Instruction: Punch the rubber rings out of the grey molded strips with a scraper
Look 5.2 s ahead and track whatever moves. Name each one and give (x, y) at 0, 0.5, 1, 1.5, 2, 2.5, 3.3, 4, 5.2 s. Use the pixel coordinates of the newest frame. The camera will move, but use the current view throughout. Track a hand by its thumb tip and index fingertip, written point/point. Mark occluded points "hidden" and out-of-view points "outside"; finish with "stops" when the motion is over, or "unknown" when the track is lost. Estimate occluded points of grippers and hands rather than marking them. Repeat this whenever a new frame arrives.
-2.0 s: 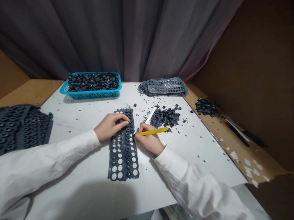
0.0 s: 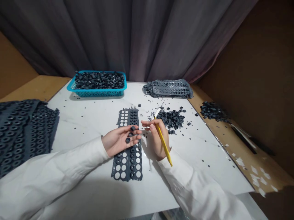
yellow scraper: (163, 141) (145, 197) (161, 129) (157, 130) (154, 129) (157, 126) (159, 126) (156, 126) (162, 129)
handful of black rubber rings: (130, 134) (121, 125) hidden hidden hidden hidden hidden hidden hidden
left hand: (132, 128)/(137, 127) (122, 118)/(123, 119) (132, 125)/(136, 126) (136, 132)/(138, 130) (136, 123)/(136, 125) (134, 125)/(139, 126) (134, 119)/(134, 118) (138, 124)/(139, 124) (128, 117)/(129, 117)
right hand: (151, 124)/(150, 126) (126, 180)/(129, 184) (149, 125)/(144, 127) (145, 129)/(142, 133) (143, 129)/(144, 135) (146, 125)/(143, 128) (147, 123)/(143, 125) (146, 123)/(144, 127) (149, 124)/(145, 126)

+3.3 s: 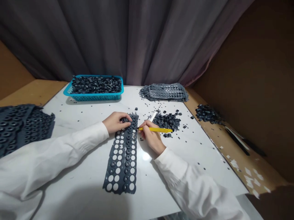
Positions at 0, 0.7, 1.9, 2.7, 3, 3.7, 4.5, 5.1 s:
yellow scraper: (155, 130) (153, 129) (158, 133) (158, 130) (155, 126) (155, 124) (151, 113) (155, 111)
left hand: (131, 123)/(131, 122) (135, 128)/(136, 128) (125, 121)/(126, 120) (99, 79)/(93, 79) (94, 76)/(88, 74) (136, 124)/(138, 123) (137, 122)/(136, 124) (134, 112)/(136, 112)
right hand: (143, 127)/(140, 129) (143, 127)/(141, 131) (146, 128)/(142, 130) (148, 127)/(148, 127) (146, 125)/(147, 125) (146, 123)/(147, 124) (142, 120)/(144, 119) (146, 114)/(148, 114)

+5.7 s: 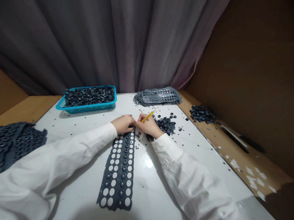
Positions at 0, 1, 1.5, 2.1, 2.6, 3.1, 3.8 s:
yellow scraper: (146, 118) (148, 117) (147, 117) (147, 118) (153, 113) stops
grey perforated molded strip: (120, 163) (121, 160) (120, 160) (123, 156) stops
left hand: (132, 128)/(133, 127) (131, 122)/(134, 121) (134, 124)/(134, 125) (92, 89)/(93, 88) (95, 94)/(91, 86) (87, 82)/(86, 78) (71, 116)/(69, 114)
right hand: (137, 123)/(139, 123) (140, 120)/(141, 119) (140, 121)/(141, 121) (140, 121)/(141, 121) (143, 115)/(145, 115) stops

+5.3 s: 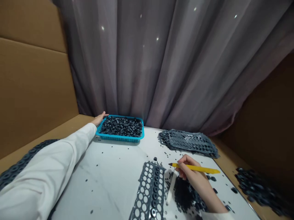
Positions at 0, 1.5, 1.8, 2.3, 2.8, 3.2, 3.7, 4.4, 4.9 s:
yellow scraper: (195, 168) (180, 173) (179, 173) (178, 173) (179, 175) (179, 174) (188, 180) (181, 178) (181, 177)
grey perforated molded strip: (149, 205) outside outside outside outside outside outside stops
left hand: (107, 110)/(110, 115) (159, 168)/(160, 168) (155, 168)/(162, 167) (159, 168)/(161, 171) (159, 166)/(159, 170) (161, 166)/(161, 168) (158, 164)/(161, 163) (160, 173)/(161, 176) (161, 172)/(162, 173)
right hand: (177, 161)/(181, 165) (167, 169)/(167, 171) (167, 170)/(167, 172) (166, 170)/(167, 173) (167, 170)/(167, 173) (167, 170)/(168, 174) (172, 173)/(173, 177) (168, 173)/(169, 177) (168, 172)/(169, 178)

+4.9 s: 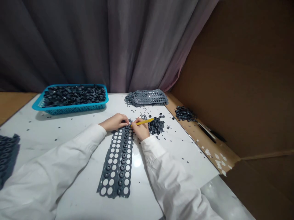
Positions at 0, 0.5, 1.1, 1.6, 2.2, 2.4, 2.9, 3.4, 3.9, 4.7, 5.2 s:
yellow scraper: (143, 122) (142, 122) (147, 124) (147, 124) (143, 125) (142, 125) (144, 126) (144, 127) (143, 126) (145, 130) (143, 130)
left hand: (128, 124)/(129, 125) (129, 125)/(129, 128) (124, 116)/(126, 116) (124, 118)/(127, 118) (125, 128)/(129, 128) (128, 128)/(128, 129) (123, 114)/(124, 115) (126, 130)/(130, 129) (129, 129)/(129, 132) (125, 134)/(130, 133) (128, 125)/(128, 126)
right hand: (133, 123)/(134, 126) (133, 123)/(134, 126) (137, 123)/(138, 125) (136, 124)/(137, 126) (133, 125)/(134, 128) (132, 125)/(134, 128) (135, 125)/(136, 128) (134, 127)/(135, 130) (134, 126)/(136, 131) (134, 130)/(136, 133) (133, 130)/(136, 134)

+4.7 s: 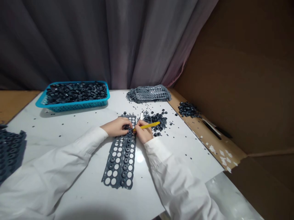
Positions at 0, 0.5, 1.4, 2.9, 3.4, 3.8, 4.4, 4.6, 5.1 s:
yellow scraper: (147, 126) (145, 126) (146, 132) (149, 129) (112, 97) (108, 93) (136, 125) (141, 130) hidden
single black rubber ring: hidden hidden hidden hidden hidden (91, 78) (103, 95) (103, 95) (104, 100)
left hand: (127, 130)/(132, 129) (129, 122)/(130, 122) (131, 122)/(135, 122) (87, 82)/(89, 79) (87, 81)/(85, 78) (87, 78)/(89, 75) (107, 104)/(112, 90) (104, 102)/(108, 92) (102, 102)/(107, 98)
right hand: (136, 126)/(138, 129) (135, 126)/(138, 130) (137, 120)/(146, 121) (141, 118)/(150, 120) (106, 93)/(112, 91) (97, 84)/(105, 84) (109, 99)/(132, 103) (120, 93)/(137, 102) (121, 106)/(99, 83)

